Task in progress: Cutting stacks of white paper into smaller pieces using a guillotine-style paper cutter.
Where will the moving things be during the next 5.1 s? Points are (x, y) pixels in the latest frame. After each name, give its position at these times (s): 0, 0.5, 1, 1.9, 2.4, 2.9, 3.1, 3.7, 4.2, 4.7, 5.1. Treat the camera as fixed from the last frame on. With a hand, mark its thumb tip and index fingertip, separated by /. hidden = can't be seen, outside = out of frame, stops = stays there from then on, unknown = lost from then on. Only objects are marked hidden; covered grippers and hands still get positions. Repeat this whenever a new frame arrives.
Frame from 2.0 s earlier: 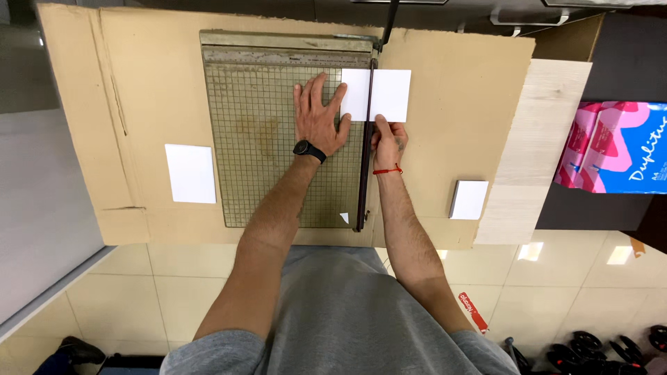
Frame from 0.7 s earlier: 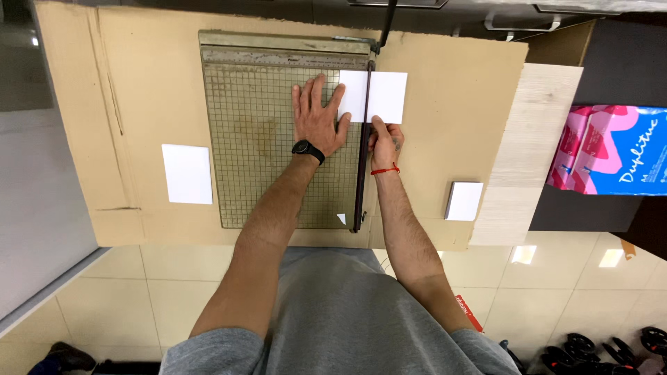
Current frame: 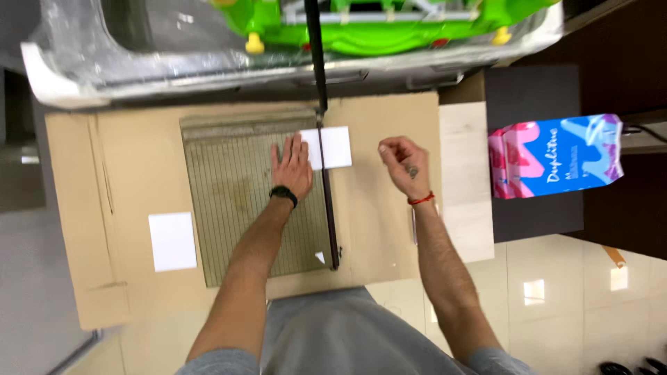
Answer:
black paper cutter blade arm: (316, 52) (316, 52) outside (339, 193) (334, 193) (352, 193) (337, 118) outside (315, 67) stops
small stack of white paper: (325, 148) (319, 146) (317, 146) (325, 150) (328, 153) (324, 149) (322, 148) (319, 155) (318, 151) (326, 152) (340, 152)
left hand: (309, 162)/(305, 143) (304, 161)/(307, 137) (306, 161)/(309, 136) (311, 167)/(314, 144) (310, 166)/(316, 145) (310, 163)/(313, 138) (307, 167)/(310, 141) (305, 166)/(308, 146) (294, 167)/(298, 148) stops
right hand: (380, 147)/(378, 144) outside outside (342, 306)/(351, 277) (338, 289)/(345, 263) (351, 259)/(374, 261) (334, 129)/(367, 127) outside outside (325, 159)/(326, 159) (354, 155)/(357, 158)

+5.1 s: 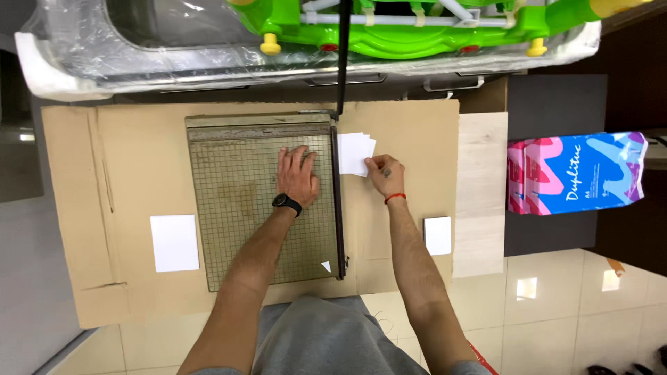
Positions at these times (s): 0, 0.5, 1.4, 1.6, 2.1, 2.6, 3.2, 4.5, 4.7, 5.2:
small stack of white paper: (355, 153) (366, 153) (361, 178) (372, 187) (311, 237) (271, 238) (274, 236) (417, 235) (439, 232) (440, 229)
left hand: (311, 173)/(316, 153) (355, 158)/(363, 139) (358, 179)/(359, 162) (367, 193)/(365, 170) (304, 246)/(302, 241) (258, 242)/(256, 233) (265, 238)/(268, 232) (367, 258)/(366, 250) (376, 276)/(375, 268) (383, 286)/(380, 278)
right hand: (369, 158)/(372, 161) (382, 248)/(381, 246) (411, 271)/(410, 268) (406, 267)/(407, 261) (324, 242)/(323, 234) (281, 244)/(279, 231) (278, 239)/(280, 232) (428, 248)/(426, 252) (452, 244)/(450, 247) (452, 254)/(443, 260)

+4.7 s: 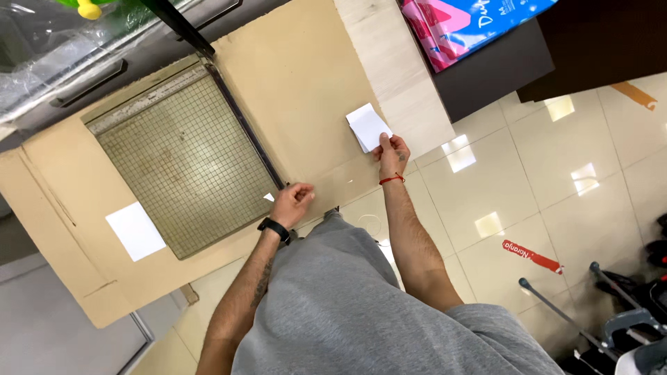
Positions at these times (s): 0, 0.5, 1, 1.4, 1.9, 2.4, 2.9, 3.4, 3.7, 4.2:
left hand: (313, 193)/(312, 187) (326, 201)/(323, 196) (330, 200)/(330, 193) (290, 206)/(292, 199) (160, 270)/(160, 264) (160, 270)/(149, 262) (165, 265)/(160, 260) (166, 265)/(162, 261) (160, 262)/(152, 255) (162, 258)/(151, 251)
right hand: (382, 133)/(382, 138) (390, 144)/(387, 156) (357, 162)/(358, 172) (275, 164)/(280, 172) (152, 256)/(153, 253) (162, 253)/(149, 241) (162, 241)/(148, 233) (163, 248)/(142, 234) (155, 248)/(151, 238) (166, 250)/(152, 237)

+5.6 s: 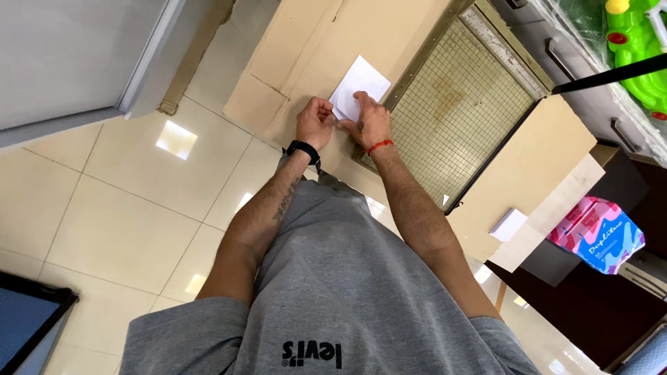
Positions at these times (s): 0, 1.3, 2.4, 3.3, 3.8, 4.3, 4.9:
white paper sheets: (359, 89) (357, 89) (365, 88) (401, 153) (405, 153) (400, 156) (442, 166)
left hand: (331, 116)/(330, 107) (333, 113)/(329, 103) (327, 122)/(321, 105) (392, 144)/(398, 135) (393, 143)/(399, 140) (392, 143)/(389, 143) (434, 160)/(419, 163)
right hand: (338, 124)/(354, 96) (339, 121)/(353, 96) (370, 121)/(369, 110) (413, 164)/(421, 154) (415, 161)/(417, 155) (416, 166)/(416, 168) (458, 192)/(456, 191)

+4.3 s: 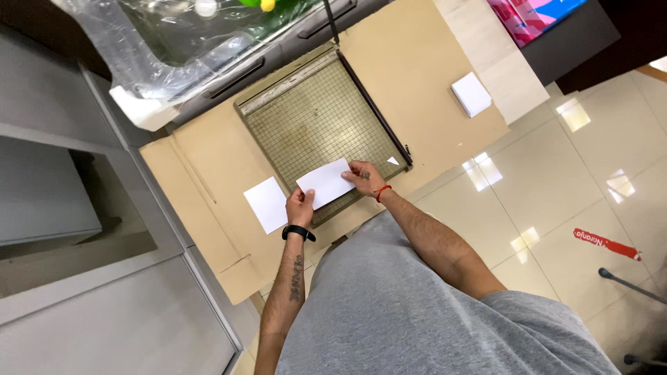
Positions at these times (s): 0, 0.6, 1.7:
white paper sheets: (325, 183) (352, 150) (349, 77)
left hand: (312, 186)/(313, 187) (340, 158)/(342, 168) (338, 89)/(325, 77)
right hand: (341, 173)/(343, 173) (388, 140)/(389, 140) (365, 80)/(366, 82)

